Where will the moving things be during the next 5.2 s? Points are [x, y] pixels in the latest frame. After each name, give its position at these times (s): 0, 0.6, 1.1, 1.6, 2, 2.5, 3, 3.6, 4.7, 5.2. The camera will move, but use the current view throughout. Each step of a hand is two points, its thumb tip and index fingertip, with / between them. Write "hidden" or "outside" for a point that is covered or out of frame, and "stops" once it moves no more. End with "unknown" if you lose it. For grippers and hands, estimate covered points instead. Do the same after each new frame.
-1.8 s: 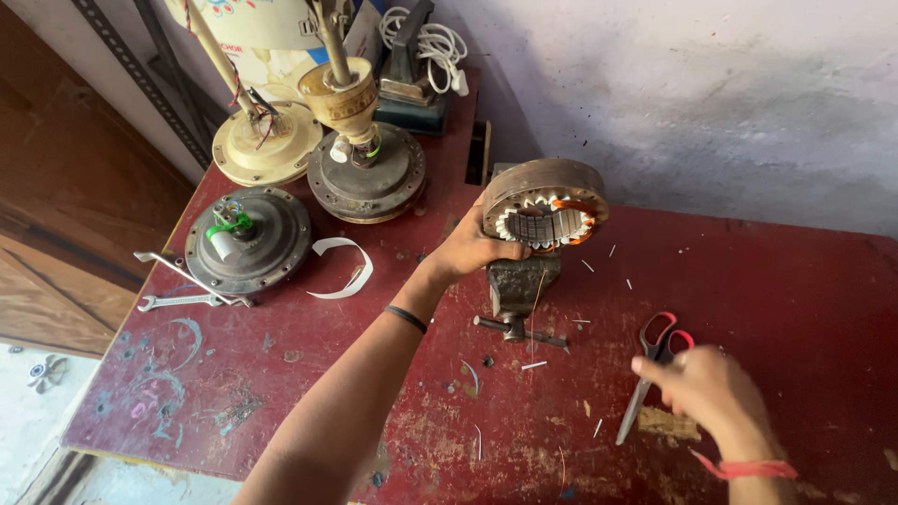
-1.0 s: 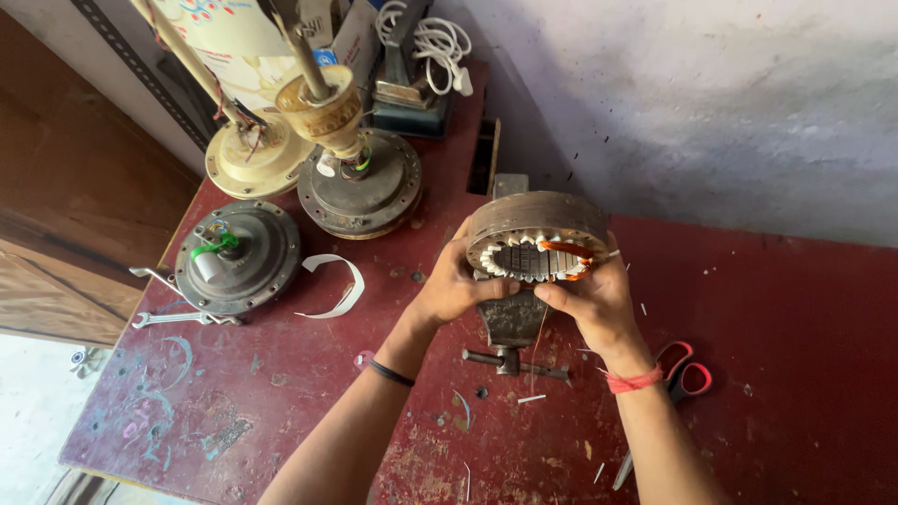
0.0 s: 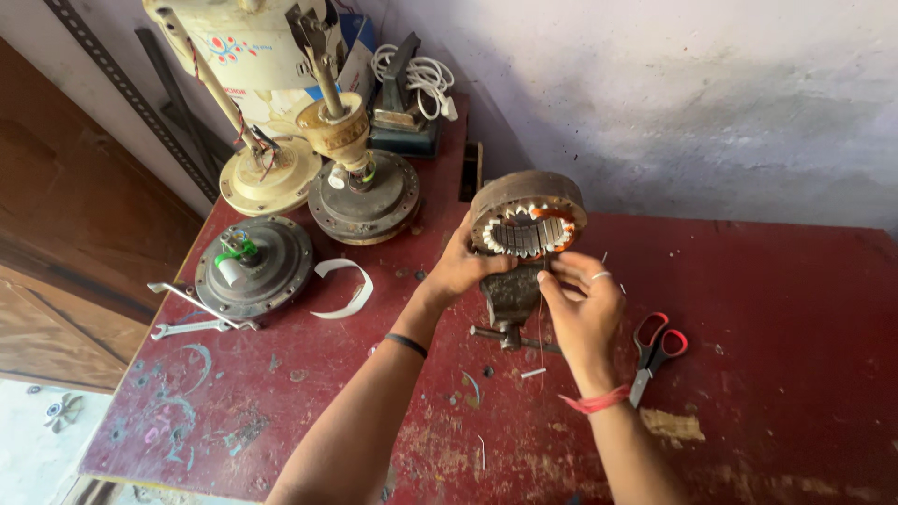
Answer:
thin copper wire: [542, 330] [546, 352] [534, 316] [528, 327] [540, 300] [532, 357] [541, 299] [539, 326] [530, 369] [530, 233]
left hand: [515, 263]/[505, 209] [514, 260]/[511, 216] [512, 257]/[510, 216] [511, 259]/[509, 223] [512, 260]/[512, 226] [511, 262]/[508, 216] [512, 261]/[512, 223] [515, 266]/[500, 207] [534, 309]/[539, 292] [525, 286]/[510, 272]
right hand: [541, 276]/[558, 256] [552, 450]/[549, 449] [548, 269]/[562, 261] [542, 276]/[551, 269] [542, 319]/[542, 322] [570, 371]/[577, 359] [542, 328]/[542, 330] [516, 412]/[549, 376] [528, 420]/[517, 411] [556, 258]/[568, 244]

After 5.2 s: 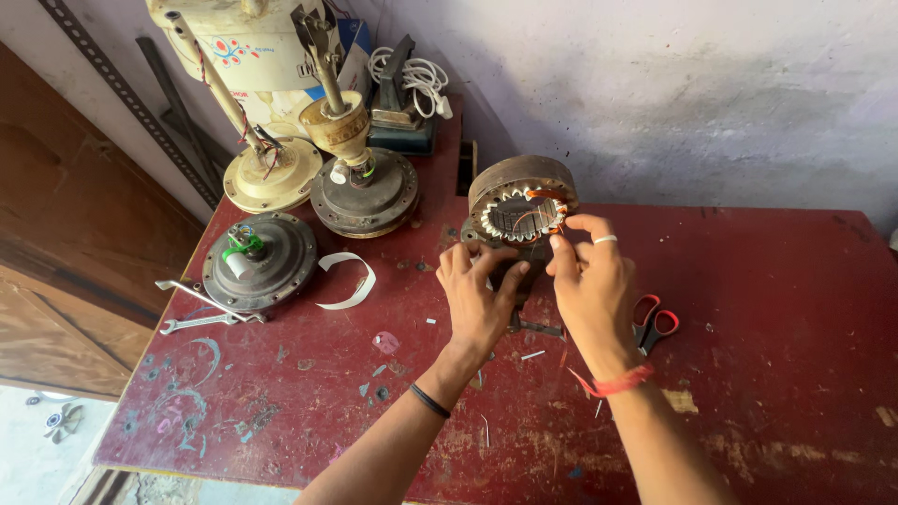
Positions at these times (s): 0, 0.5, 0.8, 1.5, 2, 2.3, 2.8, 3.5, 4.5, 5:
thin copper wire: [530, 217] [542, 231] [541, 219] [542, 229] [537, 234] [541, 242] [543, 243] [545, 246] [541, 279] [535, 289]
left hand: [526, 267]/[512, 255] [516, 251]/[467, 223] [521, 252]/[474, 201] [522, 261]/[516, 198] [521, 258]/[510, 191] [519, 258]/[515, 202] [519, 254]/[517, 211] [518, 256]/[512, 195] [518, 253]/[518, 204] [522, 250]/[519, 196]
right hand: [556, 238]/[568, 225] [550, 229]/[557, 227] [542, 227]/[548, 226] [539, 242]/[549, 234] [534, 248]/[537, 239] [542, 251]/[547, 243] [543, 252]/[549, 244] [544, 259]/[547, 251] [578, 256]/[618, 209] [542, 240]/[553, 186]

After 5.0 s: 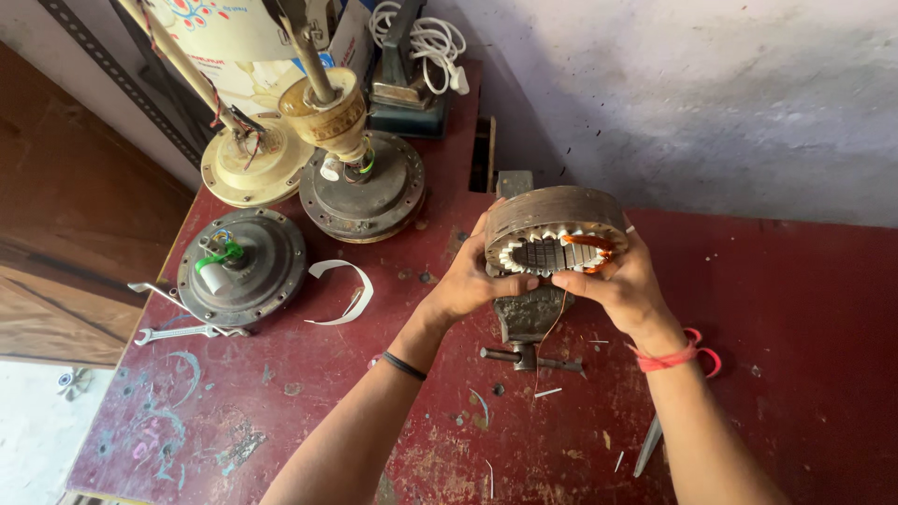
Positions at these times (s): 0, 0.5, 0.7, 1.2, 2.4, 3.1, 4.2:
thin copper wire: [547, 334] [549, 340] [550, 336] [547, 338] [564, 286] [561, 363] [566, 364]
left hand: [533, 288]/[532, 218] [529, 287]/[526, 212] [529, 288]/[525, 213] [527, 287]/[517, 216] [530, 280]/[527, 232] [526, 281]/[528, 236] [530, 282]/[535, 242]
right hand: [559, 280]/[575, 211] [559, 283]/[584, 219] [560, 282]/[583, 219] [556, 284]/[579, 220] [553, 298]/[571, 287] outside outside

